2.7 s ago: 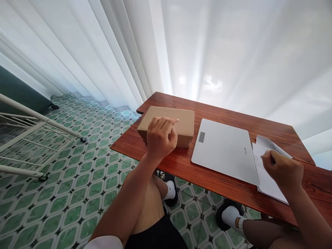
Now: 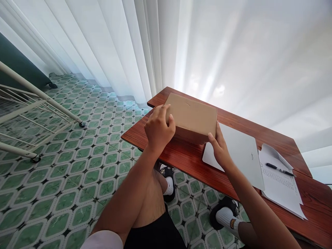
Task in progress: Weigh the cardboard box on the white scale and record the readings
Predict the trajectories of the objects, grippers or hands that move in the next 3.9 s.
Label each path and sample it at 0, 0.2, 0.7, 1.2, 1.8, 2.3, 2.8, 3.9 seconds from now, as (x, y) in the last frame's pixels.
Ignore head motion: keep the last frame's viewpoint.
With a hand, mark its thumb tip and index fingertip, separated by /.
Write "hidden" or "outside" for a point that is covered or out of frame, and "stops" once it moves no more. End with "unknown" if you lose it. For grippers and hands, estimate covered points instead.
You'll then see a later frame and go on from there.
brown cardboard box: (190, 119) (198, 116) (226, 122) (253, 134) (260, 146) (257, 148) stops
left hand: (170, 116)/(171, 106) (175, 117)/(176, 105) (199, 126)/(202, 110) (220, 138)/(227, 120) (227, 146)/(234, 130) (226, 146)/(232, 131) (224, 140)/(227, 128) (280, 217)/(266, 219)
right hand: (209, 133)/(216, 120) (218, 134)/(226, 119) (252, 146)/(260, 128) (281, 161)/(286, 143) (292, 167)/(291, 152) (290, 168)/(288, 152) (309, 166)/(290, 154) (187, 220)/(192, 212)

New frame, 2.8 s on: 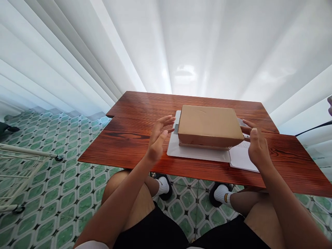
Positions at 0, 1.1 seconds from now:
left hand: (167, 131)/(171, 117) (229, 186)/(220, 192)
right hand: (255, 128)/(243, 121) (163, 216)/(169, 206)

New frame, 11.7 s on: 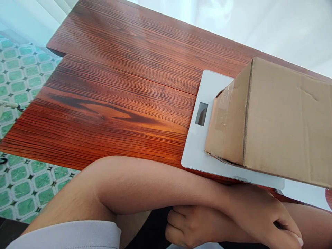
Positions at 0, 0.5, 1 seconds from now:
left hand: (219, 187)/(215, 203) (187, 186)/(196, 201) (203, 181)/(204, 199)

